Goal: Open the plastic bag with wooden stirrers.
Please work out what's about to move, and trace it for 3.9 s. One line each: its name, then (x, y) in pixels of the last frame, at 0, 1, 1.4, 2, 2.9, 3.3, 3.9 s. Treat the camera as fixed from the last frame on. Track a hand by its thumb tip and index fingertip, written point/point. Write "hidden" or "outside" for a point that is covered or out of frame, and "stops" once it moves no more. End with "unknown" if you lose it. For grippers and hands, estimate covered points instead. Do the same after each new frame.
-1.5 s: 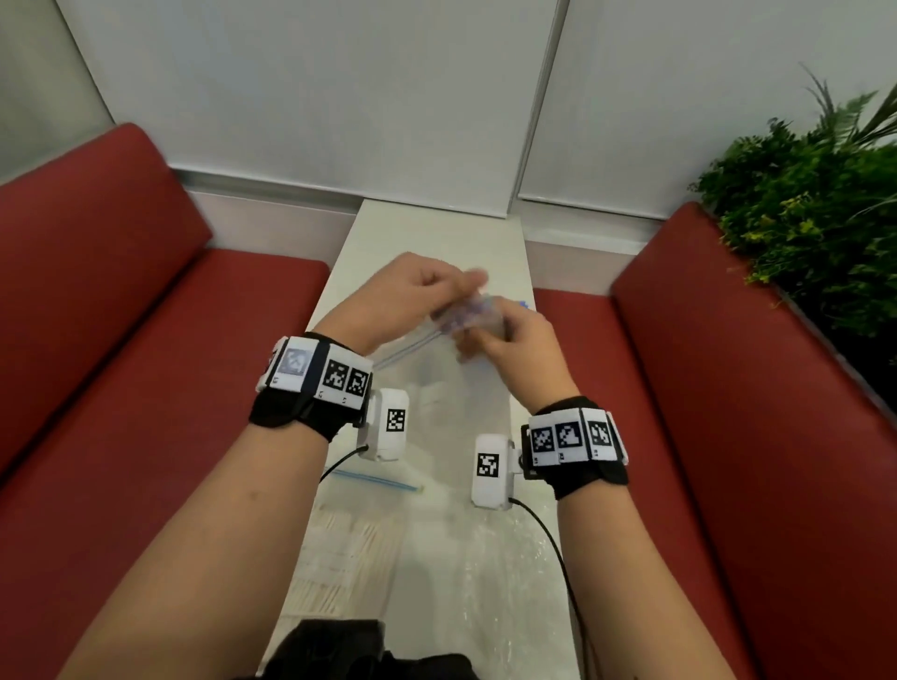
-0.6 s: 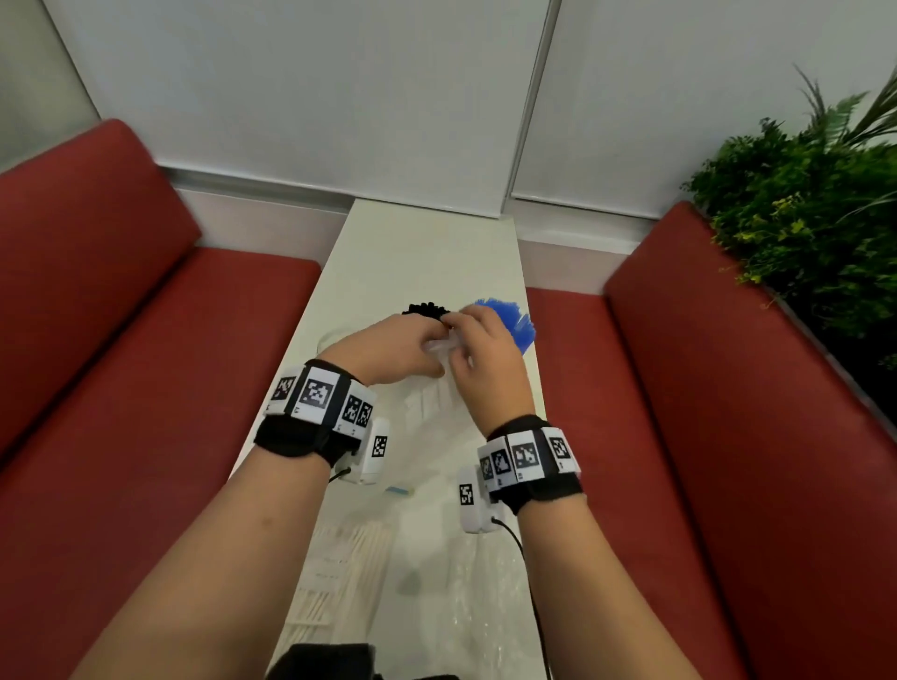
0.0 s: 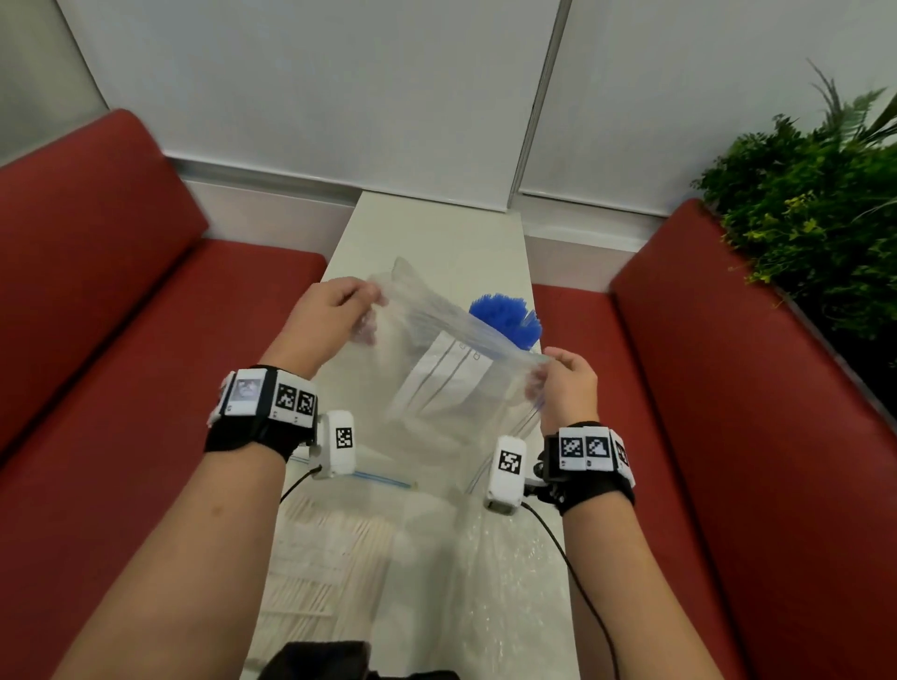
empty clear zip bag with white label: (437, 386) (427, 369) (416, 354) (400, 347) (451, 357) (402, 433) (465, 388)
left hand: (373, 289)/(382, 306) (346, 254)/(366, 284) (339, 248)/(353, 279) (303, 291)/(353, 341) (364, 280)/(371, 306) (454, 383)/(473, 367) (345, 294)/(390, 320)
right hand: (546, 374)/(540, 356) (509, 368)/(495, 367) (484, 384)/(467, 377) (465, 347)/(455, 342) (558, 343)/(564, 349) (470, 426)/(471, 356) (545, 355)/(563, 362)

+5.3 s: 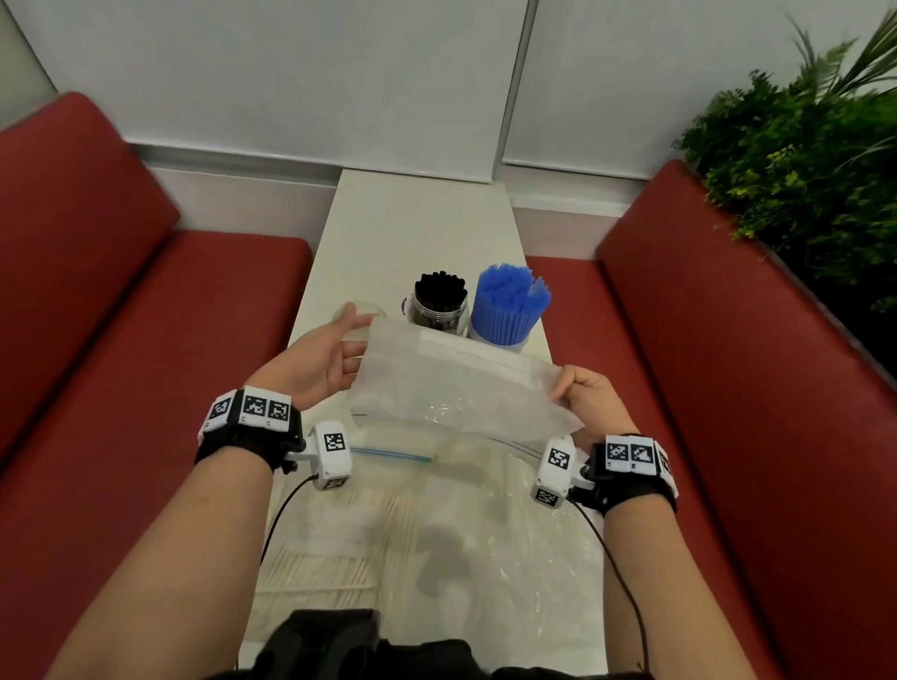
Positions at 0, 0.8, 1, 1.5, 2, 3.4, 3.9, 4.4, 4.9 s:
empty clear zip bag with white label: (460, 386) (499, 429) (531, 429) (572, 394) (581, 468) (494, 564) stops
clear zip bag of wooden stirrers: (343, 540) (343, 540) (343, 540) (343, 540) (343, 540) (343, 540) (333, 509) (364, 467) (391, 445)
left hand: (361, 309)/(385, 324) (465, 352)/(473, 354) (496, 356)/(493, 360) (540, 280)/(530, 264) (536, 451)/(524, 423) (316, 490)/(328, 484) (334, 406)/(330, 443) (373, 389)/(378, 404) (384, 389)/(391, 400)
right hand: (561, 403)/(554, 397) (590, 433)/(587, 407) (619, 402)/(600, 389) (575, 412)/(577, 425) (585, 474)/(576, 485) (378, 463)/(367, 436) (354, 447)/(353, 438) (372, 422)/(374, 421) (411, 402)/(410, 400)

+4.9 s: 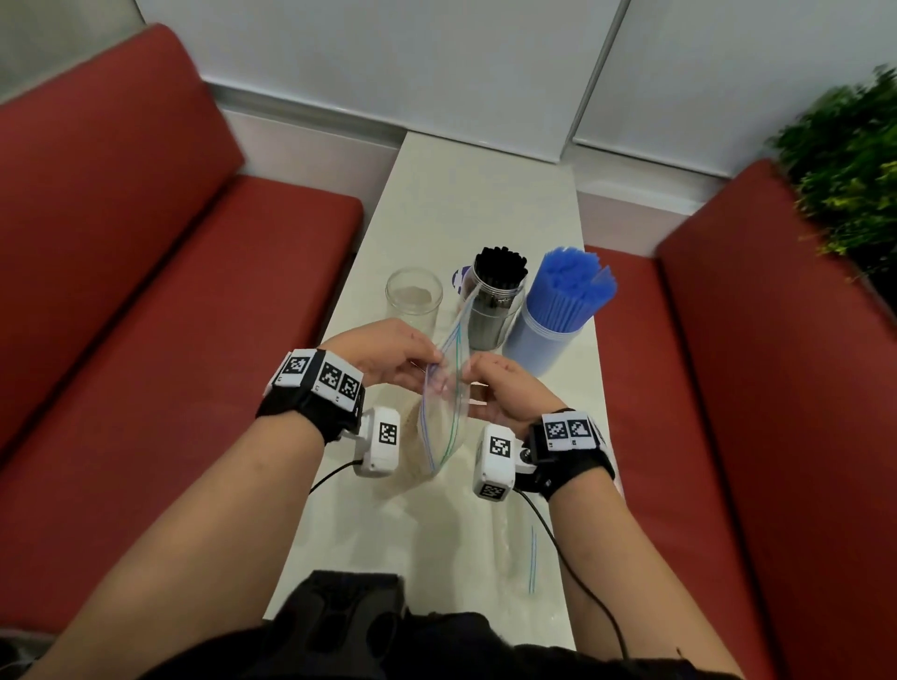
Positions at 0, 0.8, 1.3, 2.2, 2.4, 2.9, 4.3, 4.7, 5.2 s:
clear zip bag of wooden stirrers: (442, 414) (434, 431) (435, 426) (434, 419) (436, 421) (434, 425) (442, 393) (438, 403) (437, 410)
left hand: (439, 357)/(445, 370) (448, 362)/(442, 352) (425, 353)/(386, 376) (390, 382)/(405, 383) (408, 390)/(409, 394) (412, 382)/(416, 404) (422, 414)/(423, 417) (403, 401)/(412, 397) unknown
right hand: (464, 374)/(464, 372) (466, 381)/(450, 391) (482, 363)/(482, 390) (494, 404)/(494, 408) (493, 390)/(485, 393) (462, 381)/(426, 403) unknown

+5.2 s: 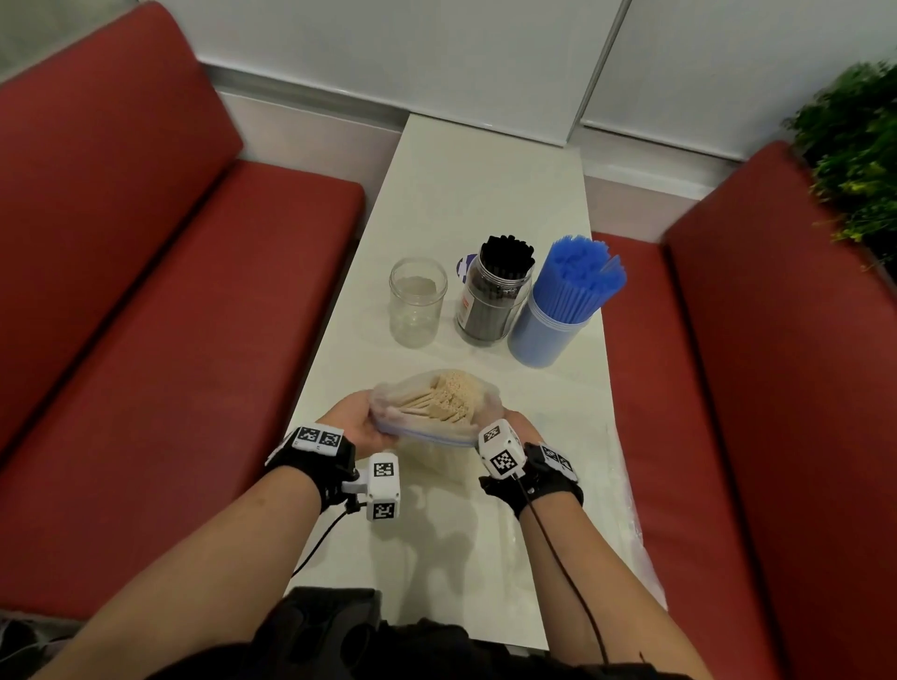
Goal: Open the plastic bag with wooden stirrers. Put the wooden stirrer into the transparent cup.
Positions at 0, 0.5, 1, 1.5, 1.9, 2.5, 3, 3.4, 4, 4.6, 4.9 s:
clear zip bag of wooden stirrers: (443, 405) (441, 412) (428, 413) (420, 421) (424, 421) (414, 424) (406, 421) (411, 422) (394, 418) (398, 404) (404, 405)

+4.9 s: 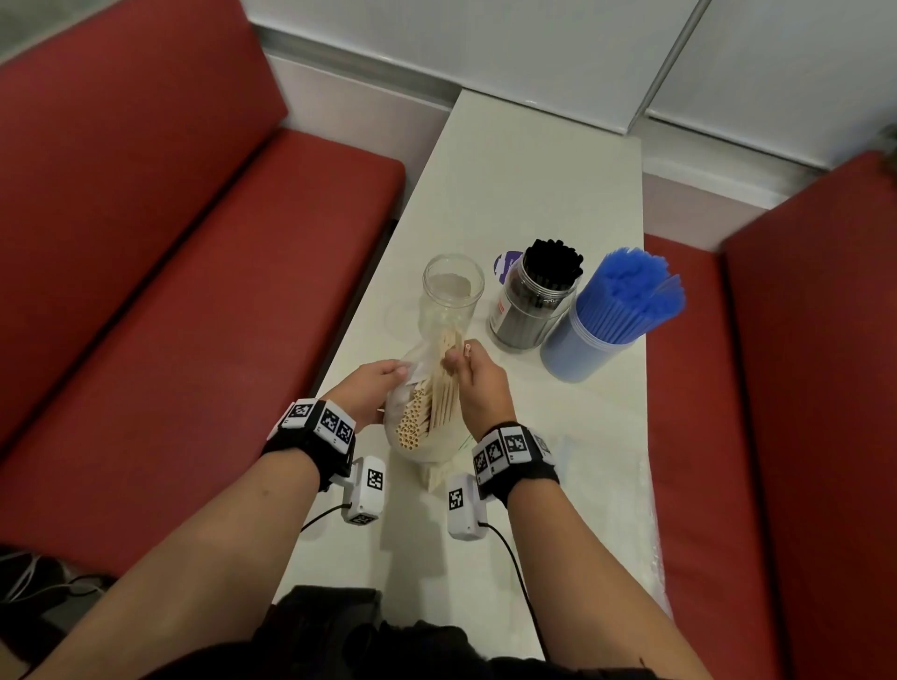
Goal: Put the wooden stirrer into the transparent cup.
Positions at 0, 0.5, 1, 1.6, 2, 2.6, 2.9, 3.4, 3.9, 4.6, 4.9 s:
clear zip bag of wooden stirrers: (425, 414) (424, 416) (423, 414) (419, 418) (419, 420) (425, 419) (422, 410) (422, 409) (423, 418) (425, 430) (429, 434)
bunch of wooden stirrers: (446, 379) (452, 377) (451, 372) (454, 358) (458, 341) (497, 201) (468, 238) (451, 279) (452, 288) stops
left hand: (406, 370)/(419, 370) (406, 372)/(420, 376) (404, 374)/(417, 380) (405, 378)/(415, 384) (406, 378)/(416, 383) (406, 373)/(415, 376) (405, 366)/(417, 368) (402, 365)/(414, 365) (409, 375)/(420, 377) (406, 391)/(417, 397) (406, 393)/(420, 397)
right hand: (453, 351)/(451, 364) (447, 371)/(466, 373) (458, 360)/(464, 373) (442, 354)/(441, 348) (436, 304)/(438, 342) (474, 177)/(475, 205) (444, 220)/(447, 240) (451, 242)/(454, 233) (459, 351)/(485, 349) (443, 385)/(446, 385) (457, 374)/(453, 381)

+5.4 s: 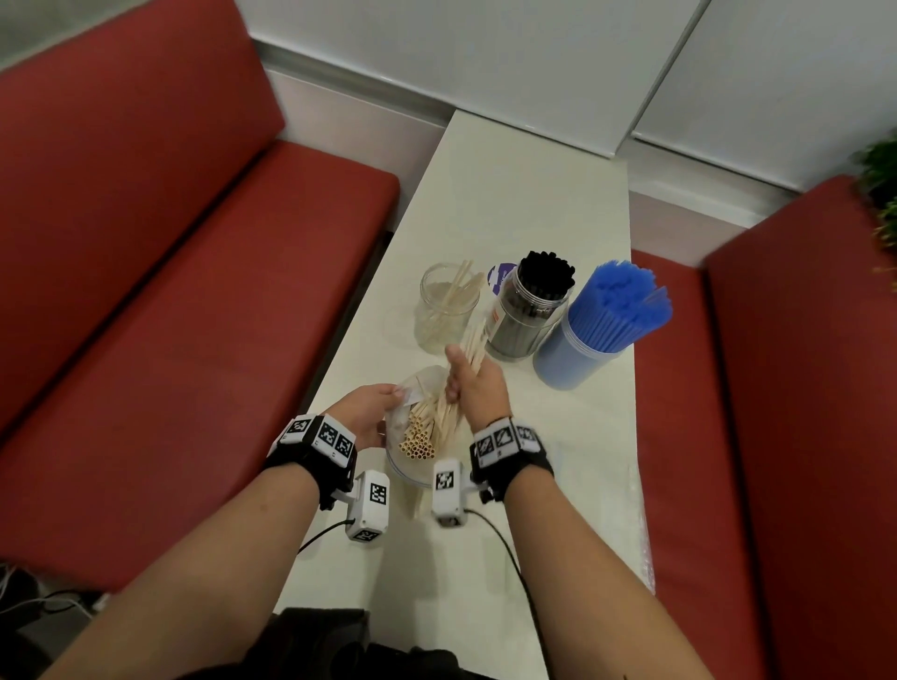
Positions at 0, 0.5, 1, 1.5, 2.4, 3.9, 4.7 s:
clear zip bag of wooden stirrers: (423, 435) (428, 421) (424, 416) (423, 416) (421, 432) (426, 432) (424, 410)
bunch of wooden stirrers: (460, 379) (505, 189) (446, 278) (442, 297) (442, 297) (442, 297) hidden
bunch of wooden stirrers: hidden hidden hidden hidden (457, 387) (464, 385) (447, 316)
left hand: (404, 395)/(417, 400) (408, 380)/(418, 385) (406, 370)/(416, 374) (405, 372)/(415, 374) (412, 387)/(422, 391) stops
right hand: (449, 346)/(453, 371) (484, 141)/(507, 181) (446, 236)/(457, 253) (441, 260)/(444, 245) (439, 410)/(445, 409) (436, 382)/(444, 405) (431, 272)/(436, 296)

